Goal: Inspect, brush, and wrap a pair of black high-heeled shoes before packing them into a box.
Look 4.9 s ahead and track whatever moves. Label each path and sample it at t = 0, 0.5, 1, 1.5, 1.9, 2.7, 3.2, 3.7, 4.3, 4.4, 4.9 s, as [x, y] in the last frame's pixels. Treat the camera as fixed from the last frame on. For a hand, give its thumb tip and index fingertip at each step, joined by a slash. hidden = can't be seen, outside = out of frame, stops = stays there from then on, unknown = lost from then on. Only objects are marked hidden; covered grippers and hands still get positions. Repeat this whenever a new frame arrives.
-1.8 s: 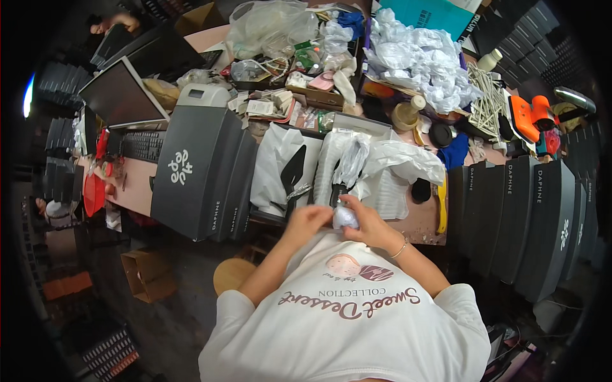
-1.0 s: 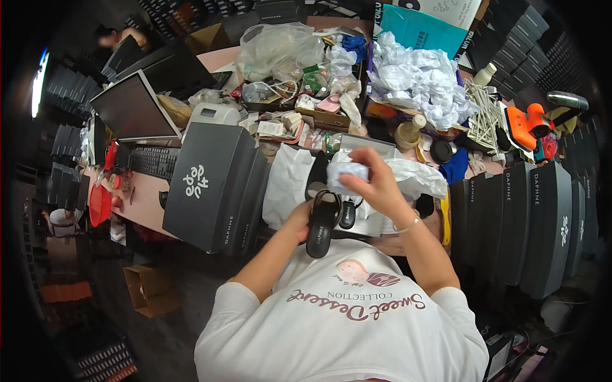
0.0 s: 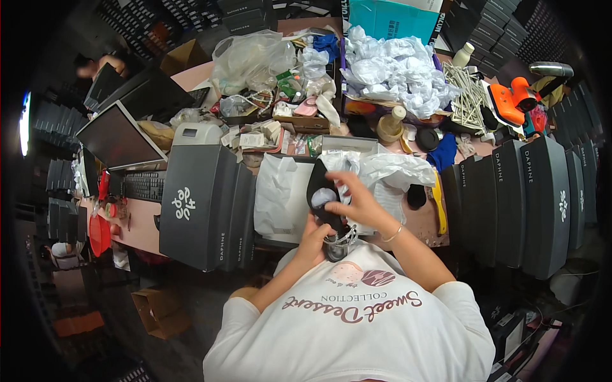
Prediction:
black high-heeled shoe: [324, 205] [312, 204] [306, 184] stops
small white tissue paper wad: [323, 198] [306, 198] hidden hidden hidden hidden hidden hidden hidden hidden hidden
crumpled white tissue paper: [350, 164] [350, 164] [347, 165] [362, 158] [354, 172] [377, 77] [377, 86] [388, 68] [413, 77] [403, 89] [370, 166]
left hand: [333, 232]/[325, 201] [315, 228]/[312, 206] [334, 178]/[318, 151] [332, 170]/[334, 168] [329, 180]/[331, 178] [358, 108]/[352, 84] [368, 99]/[368, 84] [374, 93]/[384, 82] [400, 81]/[393, 79] [389, 102]/[384, 93] [343, 181]/[339, 177]
right hand: [328, 211]/[330, 173] [309, 206]/[316, 174] [346, 174]/[343, 166] [350, 151]/[351, 147] [411, 73]/[420, 65] [403, 79]/[401, 75] [425, 62]/[425, 58] [440, 46]/[442, 43] [403, 54]/[400, 59] [397, 72]/[393, 77] [385, 149]/[383, 149]

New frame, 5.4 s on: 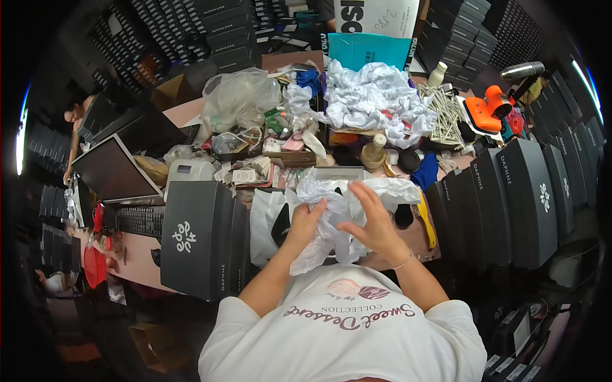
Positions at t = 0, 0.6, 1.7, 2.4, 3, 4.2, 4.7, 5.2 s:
crumpled white tissue paper: [327, 222] [335, 223] [339, 203] [345, 218] [353, 190] [360, 205] [369, 194] [365, 216]
left hand: [323, 200]/[329, 206] [326, 216]/[324, 218] [302, 193]/[308, 188] [322, 210]/[321, 195] [320, 187]/[323, 175] [319, 234]/[324, 227] [344, 231]/[346, 217] [320, 191]/[340, 193]
right hand: [341, 219]/[347, 195] [346, 208]/[345, 203] [372, 226]/[367, 217] [367, 215]/[377, 174] [371, 207]/[376, 154] [371, 191]/[368, 178] [375, 186]/[371, 176] [371, 204]/[361, 191]

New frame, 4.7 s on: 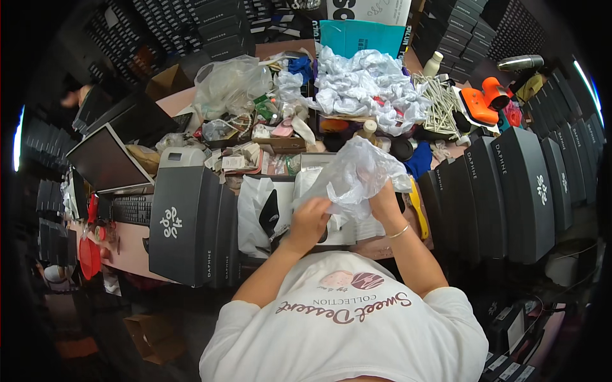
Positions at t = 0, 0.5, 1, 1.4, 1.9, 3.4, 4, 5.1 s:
crumpled white tissue paper: [356, 180] [351, 202] [339, 202] [327, 208] [333, 214] [324, 208] [336, 209] [339, 229]
left hand: [330, 217]/[331, 202] [304, 176]/[327, 178] [335, 205]/[336, 192] [319, 200]/[326, 196] [324, 215]/[332, 203] [310, 208]/[320, 191] [327, 221]/[331, 210] [331, 236]/[333, 226]
right hand: [362, 171]/[358, 161] [356, 190]/[347, 176] [355, 193]/[347, 171] [361, 210]/[338, 194] [351, 226]/[339, 191] [348, 214]/[343, 193] [340, 207]/[334, 191] [345, 226]/[344, 216]

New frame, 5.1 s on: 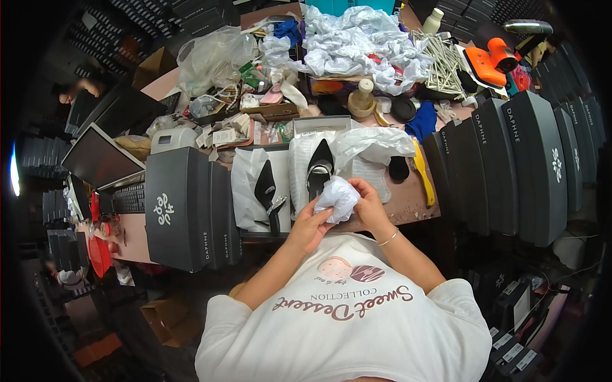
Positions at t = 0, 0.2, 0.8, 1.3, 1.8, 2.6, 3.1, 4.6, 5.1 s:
black high-heeled shoe: [320, 166] [320, 166] [320, 166] [297, 157] [292, 191] [324, 214] [360, 213] [403, 168] [349, 192]
crumpled white tissue paper: [338, 199] [331, 196] [343, 207] [332, 203] [368, 181] [329, 186] [340, 186] [354, 174] hidden
yellow shoe brush: [424, 174] [424, 174] [424, 174] [424, 174] [424, 174] [424, 174] [424, 174] [430, 165] [347, 166]
left hand: [329, 207]/[331, 196] [324, 205]/[325, 195] [316, 203]/[317, 196] [293, 179]/[299, 176] [311, 199]/[324, 190] [335, 221]/[333, 198] [338, 228]/[340, 203] [352, 198]/[351, 187] [320, 194]/[319, 181]
right hand: [344, 195]/[343, 184] [345, 202]/[348, 182] [347, 214]/[337, 189] [332, 207]/[318, 198] [367, 190]/[366, 170] [330, 195]/[331, 170] [345, 194]/[346, 161] [425, 174]/[430, 157] [388, 158]/[377, 144]

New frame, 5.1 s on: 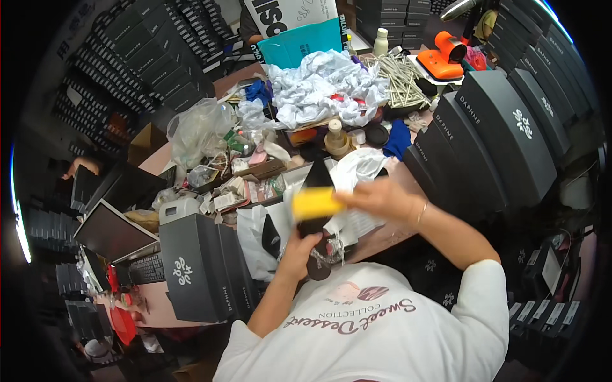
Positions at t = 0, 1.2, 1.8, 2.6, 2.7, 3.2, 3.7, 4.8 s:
black high-heeled shoe: [316, 218] [284, 216] [302, 225] [322, 213] [321, 212] [325, 218] [399, 229] [416, 220]
yellow shoe brush: [323, 202] [289, 226] [360, 168] [400, 173] [397, 168] [403, 176] [409, 183] [409, 183]
left hand: [315, 232]/[312, 221] [284, 228]/[295, 220] [306, 229]/[303, 213] [298, 200]/[315, 194] [298, 199]/[316, 194] [317, 210]/[331, 207] [348, 195]/[355, 186] [376, 168]/[381, 158]
right hand: [364, 184]/[350, 176] [311, 247]/[312, 235] [355, 189]/[353, 168] [403, 177]/[405, 164] [393, 167]/[393, 154] [359, 165]/[354, 149] [403, 251]/[396, 230] [419, 238]/[416, 214]

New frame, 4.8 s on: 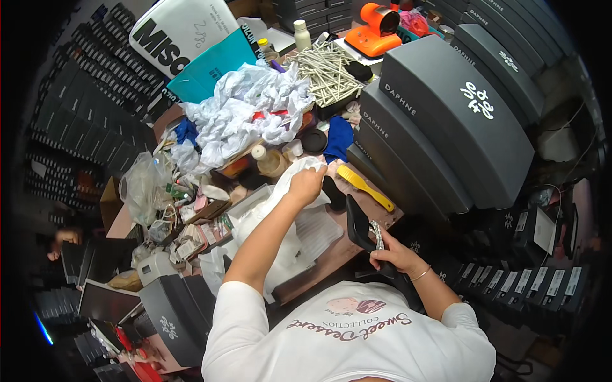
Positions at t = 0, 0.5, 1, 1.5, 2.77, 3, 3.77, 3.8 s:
black high-heeled shoe: [368, 235] [354, 229] [301, 260] hidden hidden hidden hidden hidden
white shoe dust bag: [304, 177] [306, 189] [262, 222] [280, 234] [319, 242] [342, 216] [247, 260] [247, 260]
white shoe dust bag: [212, 268] [212, 268] [212, 268] [212, 268] [212, 268] [212, 268] [230, 281] [234, 278]
left hand: [320, 180]/[323, 168] [299, 189]/[295, 186] [262, 260]/[260, 243] [314, 280]/[317, 271] [322, 278]/[320, 258] [292, 257]/[292, 242] [211, 291]/[210, 283] [214, 290]/[214, 282]
right hand: [373, 255]/[368, 225] [369, 252]/[356, 230] [307, 244]/[290, 253] [306, 239]/[297, 235] [335, 236]/[325, 227] [363, 201]/[341, 198] [277, 269]/[261, 239] [273, 277]/[255, 249]

